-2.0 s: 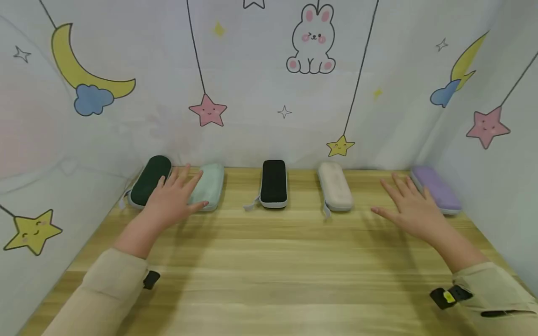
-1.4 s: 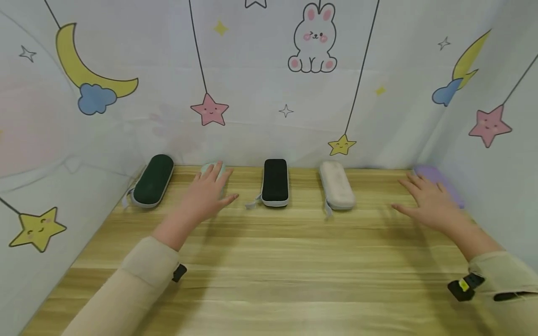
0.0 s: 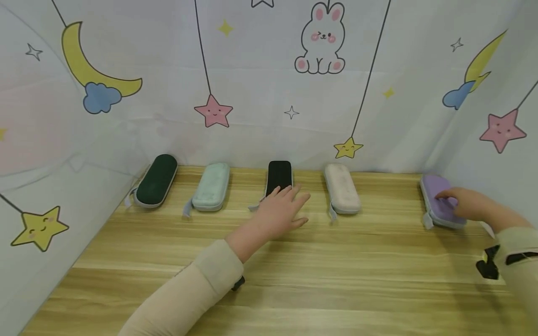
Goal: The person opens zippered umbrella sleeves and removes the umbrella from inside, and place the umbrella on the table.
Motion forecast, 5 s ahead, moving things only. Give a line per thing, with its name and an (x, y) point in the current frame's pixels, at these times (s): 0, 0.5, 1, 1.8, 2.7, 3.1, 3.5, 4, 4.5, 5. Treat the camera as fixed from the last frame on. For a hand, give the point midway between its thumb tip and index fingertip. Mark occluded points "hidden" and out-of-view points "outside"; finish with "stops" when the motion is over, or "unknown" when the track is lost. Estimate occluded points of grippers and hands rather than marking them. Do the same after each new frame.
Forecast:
purple zippered umbrella case: (442, 200) (436, 210) (422, 222) (388, 238) (354, 249) (349, 250) (347, 249) (344, 254) (337, 255) (327, 254)
left hand: (303, 207) (309, 213) (319, 224) (321, 243) (319, 245) (309, 243) (297, 239) (288, 241) stops
right hand: (439, 202) (429, 207) (412, 222) (382, 236) (350, 247) (338, 247) (328, 243) (311, 234) (301, 230) (300, 222)

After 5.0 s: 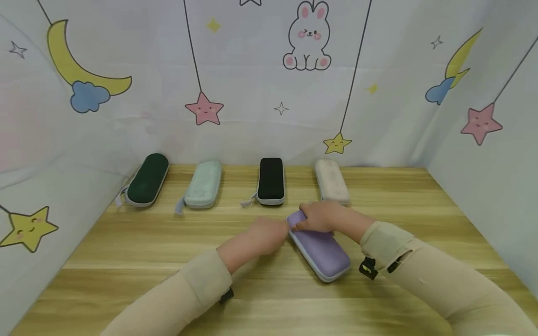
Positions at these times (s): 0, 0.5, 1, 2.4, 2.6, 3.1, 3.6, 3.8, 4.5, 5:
purple zippered umbrella case: (318, 245) (302, 241) (298, 234) stops
left hand: (277, 234) (270, 250) (268, 257) (298, 214) (298, 215) stops
right hand: (292, 217) (291, 212) (289, 208) (277, 264) (280, 271) (304, 278) (314, 268) (319, 266) (321, 250) (317, 235)

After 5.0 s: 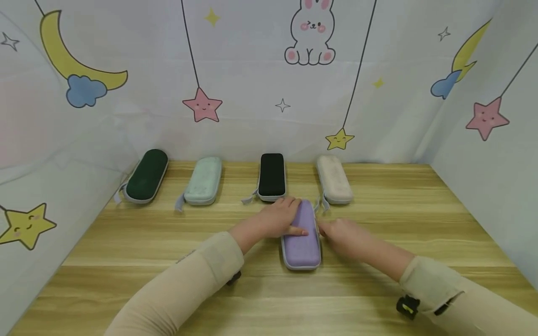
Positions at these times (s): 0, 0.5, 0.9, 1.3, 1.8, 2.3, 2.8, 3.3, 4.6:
purple zippered umbrella case: (301, 234) (301, 235) (302, 234) (298, 236) (298, 236) (301, 235) (309, 230) stops
left hand: (299, 215) (299, 216) (298, 216) (293, 212) (274, 232) (273, 242) (277, 243) stops
right hand: (319, 232) (317, 219) (312, 226) (292, 254) (288, 258) (296, 247) (314, 238) (290, 227) (292, 223)

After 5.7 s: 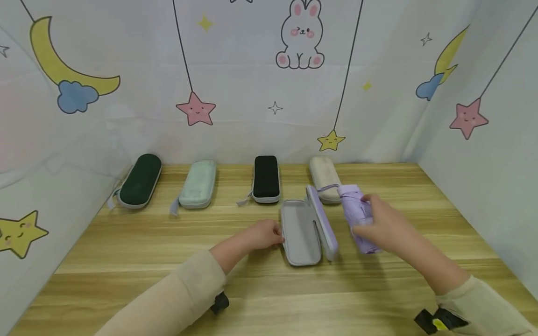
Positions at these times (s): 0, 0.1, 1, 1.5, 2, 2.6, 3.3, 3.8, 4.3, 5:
purple zippered umbrella case: (308, 229) (312, 230) (349, 236) (355, 238) (358, 237) (370, 235) (388, 208) (393, 188) (401, 178) (399, 176)
folded purple umbrella: (359, 219) (364, 225) (382, 235) (384, 230) (384, 229) (390, 226) (407, 204) (414, 187) (419, 178) (418, 173)
left hand: (277, 241) (280, 242) (315, 248) (322, 249) (328, 250) (342, 251) (333, 230) (326, 223) (312, 216) (305, 211)
right hand: (352, 211) (355, 217) (374, 227) (369, 245) (375, 254) (390, 247) (406, 225) (409, 207) (415, 195) (408, 185)

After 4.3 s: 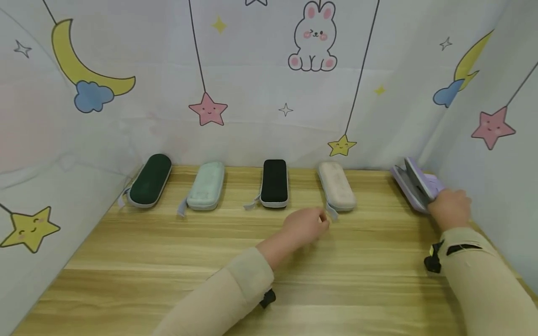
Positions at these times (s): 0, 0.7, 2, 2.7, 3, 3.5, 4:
folded purple umbrella: (435, 187) (434, 182) (450, 201) stops
left hand: (321, 222) (314, 217) (316, 211) (317, 209) (325, 210) (322, 216) (311, 213)
right hand: (430, 205) (423, 193) (427, 177) (343, 182) (334, 186) (330, 190) (330, 196)

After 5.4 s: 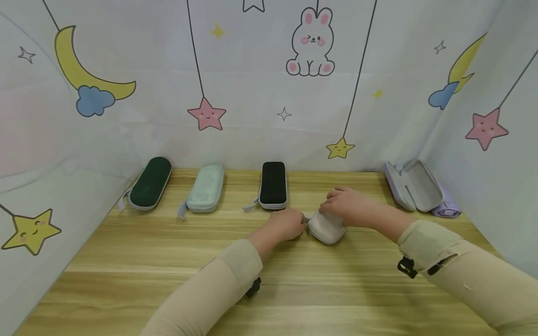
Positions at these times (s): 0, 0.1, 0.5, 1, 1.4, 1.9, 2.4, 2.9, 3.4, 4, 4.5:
cream zippered umbrella case: (330, 221) (330, 222) (329, 220) (332, 221) (335, 223) (332, 227) (330, 229) (326, 229) (321, 228) stops
left hand: (296, 226) (295, 226) (289, 227) (287, 227) (287, 226) (288, 224) (294, 225) (298, 238) (298, 255) (307, 260) (297, 213)
right hand: (327, 217) (327, 218) (320, 219) (311, 215) (311, 212) (304, 205) (305, 202) (308, 203) (312, 204) (310, 207) (310, 255)

